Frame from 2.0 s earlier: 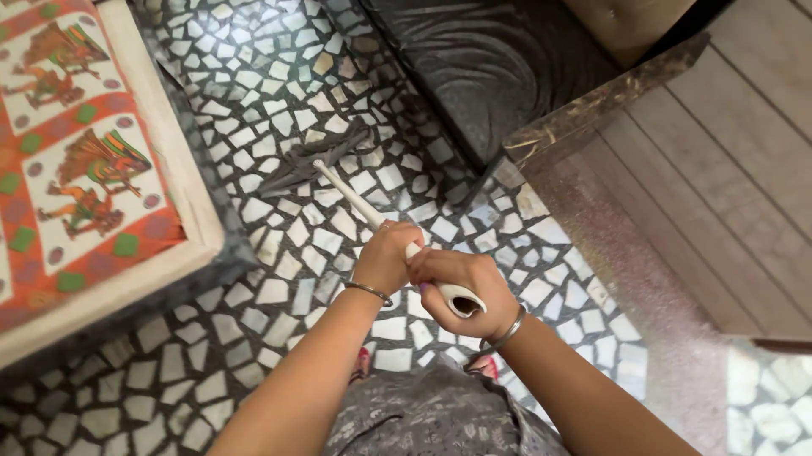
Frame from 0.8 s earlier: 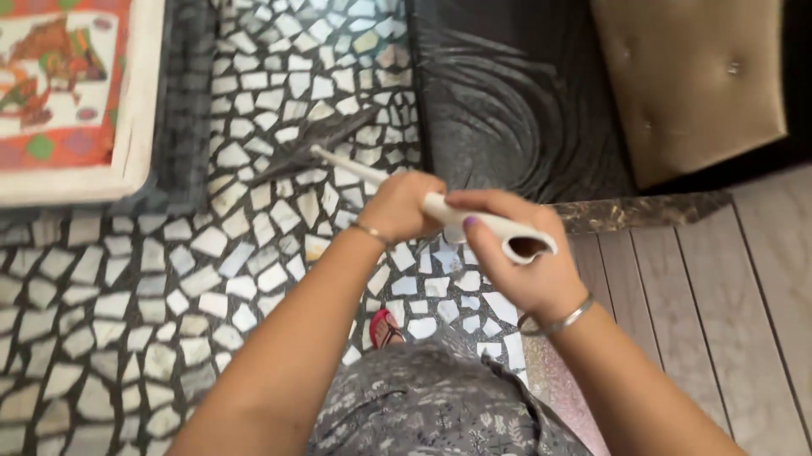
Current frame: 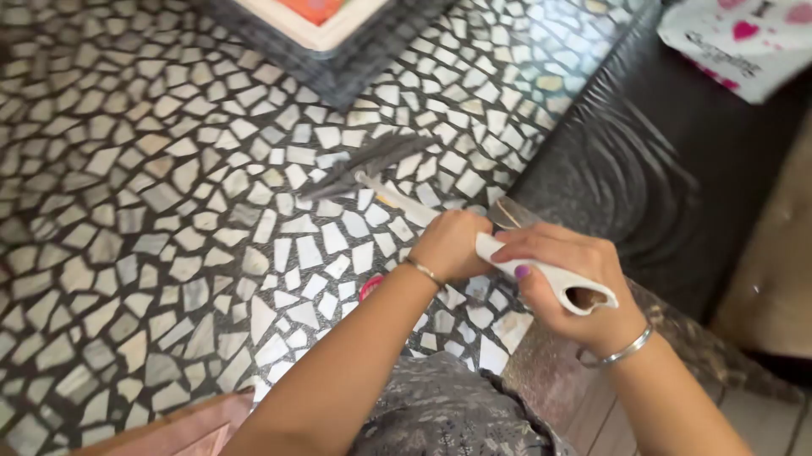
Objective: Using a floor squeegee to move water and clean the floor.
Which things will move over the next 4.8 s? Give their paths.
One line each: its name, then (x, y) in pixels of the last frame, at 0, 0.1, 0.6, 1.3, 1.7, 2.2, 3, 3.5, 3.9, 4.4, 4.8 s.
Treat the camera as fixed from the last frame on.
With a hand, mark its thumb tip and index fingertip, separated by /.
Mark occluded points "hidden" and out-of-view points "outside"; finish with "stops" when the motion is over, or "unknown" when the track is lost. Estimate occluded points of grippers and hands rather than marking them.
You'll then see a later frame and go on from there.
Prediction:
white-handled floor squeegee with grey cloth: (396, 199) (367, 205) (287, 139) (149, 94) (139, 122) (153, 253) (37, 240) (74, 215) (80, 262) outside outside
left hand: (495, 256)/(483, 246) (473, 252)/(459, 244) (397, 172)/(386, 173) (261, 153)/(251, 146) (243, 183)/(237, 173) (286, 287)/(282, 280) (199, 280)/(195, 282) (191, 281)/(184, 275) (204, 323)/(195, 306) outside outside
right hand: (523, 268)/(504, 255) (495, 258)/(475, 249) (398, 154)/(382, 155) (199, 136)/(193, 125) (151, 196)/(164, 191) (194, 347)/(204, 348) (1, 352)/(73, 372) (59, 340)/(71, 349) (60, 413)/(53, 412) outside outside

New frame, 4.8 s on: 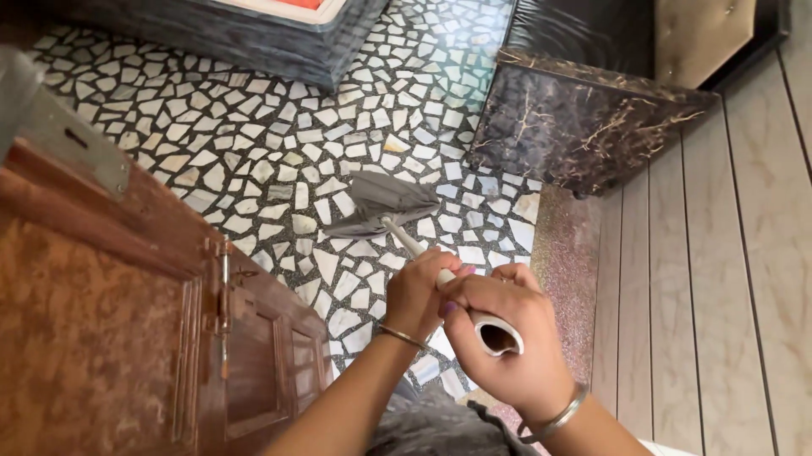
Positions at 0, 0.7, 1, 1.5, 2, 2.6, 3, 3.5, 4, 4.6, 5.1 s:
white-handled floor squeegee with grey cloth: (405, 238) (385, 83) (385, 81) (386, 136) (395, 268) (439, 245) (435, 118) (434, 84) (438, 217) (597, 391) (583, 232)
left hand: (473, 269)/(452, 275) (426, 137)/(416, 143) (425, 135)/(416, 137) (417, 191)/(417, 185) (447, 315)/(439, 309) (491, 305)/(484, 295) (472, 181)/(464, 181) (461, 149)/(463, 142) (488, 282)/(477, 278) outside (589, 307)/(575, 302)
right hand: (451, 309)/(451, 311) (397, 112)/(394, 113) (398, 110)/(397, 110) (399, 176)/(398, 172) (430, 346)/(431, 346) (522, 314)/(493, 315) (466, 160)/(457, 164) (463, 117)/(455, 118) (493, 299)/(483, 300) outside (606, 327)/(599, 322)

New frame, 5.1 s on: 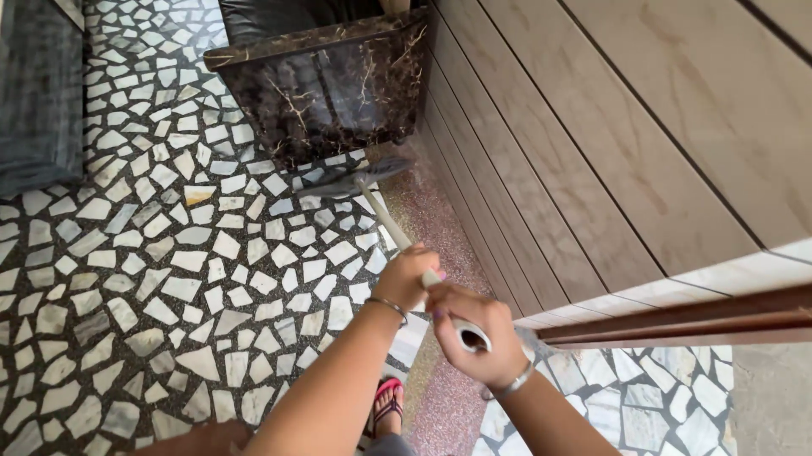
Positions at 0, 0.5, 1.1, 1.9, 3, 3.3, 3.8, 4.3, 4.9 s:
white-handled floor squeegee with grey cloth: (387, 220) (373, 207) outside (424, 327) (469, 398) outside (491, 377) (430, 208) (447, 255)
left hand: (444, 271)/(432, 274) (428, 259)/(414, 256) outside (510, 336)/(493, 343) (542, 429)/(519, 427) outside (546, 417)/(527, 419) (476, 256)/(464, 257) (495, 302)/(478, 302)
right hand: (442, 317)/(435, 314) (410, 295)/(409, 293) outside (566, 426)/(547, 433) outside outside outside (488, 296)/(486, 298) (521, 375)/(517, 372)

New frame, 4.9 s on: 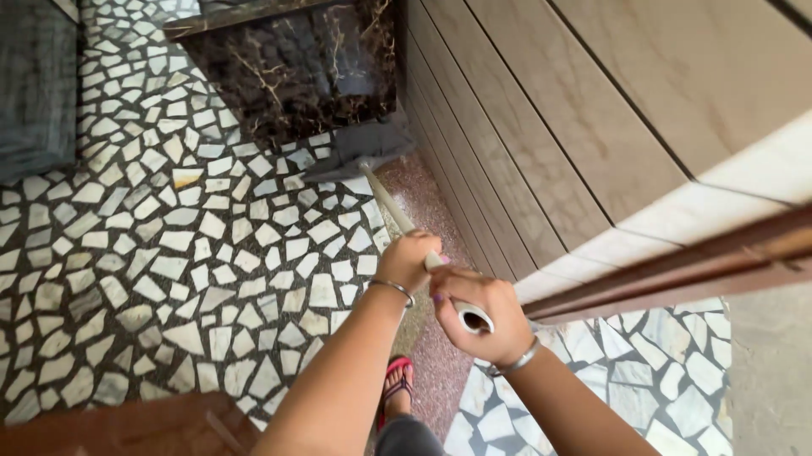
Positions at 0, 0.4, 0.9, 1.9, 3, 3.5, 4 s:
white-handled floor squeegee with grey cloth: (388, 204) outside outside (470, 311) outside outside (396, 416)
left hand: (447, 257)/(431, 258) outside outside (516, 327)/(509, 329) outside outside (465, 415)/(464, 415)
right hand: (441, 303)/(438, 300) outside outside (595, 435)/(584, 431) outside outside outside

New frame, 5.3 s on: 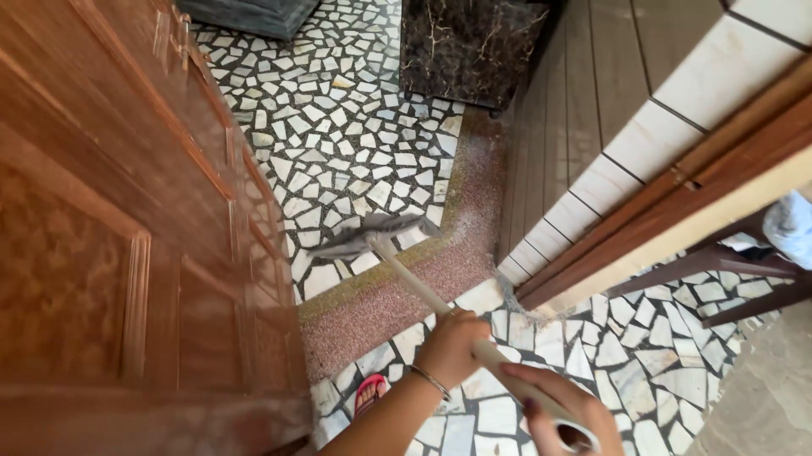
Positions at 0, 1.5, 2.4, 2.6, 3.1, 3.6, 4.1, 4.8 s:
white-handled floor squeegee with grey cloth: (416, 284) (435, 426) (346, 202) (344, 195) (365, 306) outside (384, 449) (364, 279)
left hand: (487, 348)/(483, 346) outside (388, 271)/(388, 266) (386, 265)/(387, 258) (424, 393)/(424, 374) outside outside (398, 354)/(399, 343)
right hand: (529, 402)/(510, 367) outside (364, 293)/(363, 282) (368, 283)/(364, 269) (420, 447)/(411, 431) outside outside (358, 423)/(367, 427)

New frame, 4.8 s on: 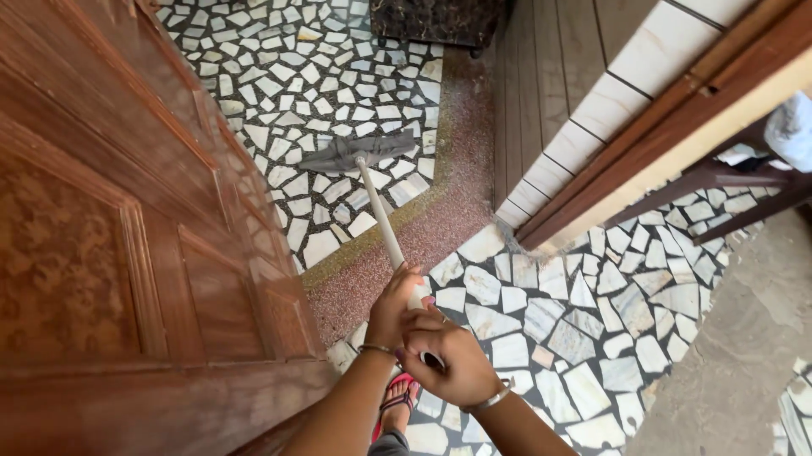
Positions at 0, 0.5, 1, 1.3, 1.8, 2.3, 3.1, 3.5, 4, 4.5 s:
white-handled floor squeegee with grey cloth: (383, 223) outside outside outside outside outside (478, 231) (474, 219) outside outside
left hand: (421, 297)/(420, 286) outside outside outside outside outside (489, 291)/(491, 294) (490, 287)/(482, 279) outside outside
right hand: (405, 359)/(414, 362) outside outside unknown

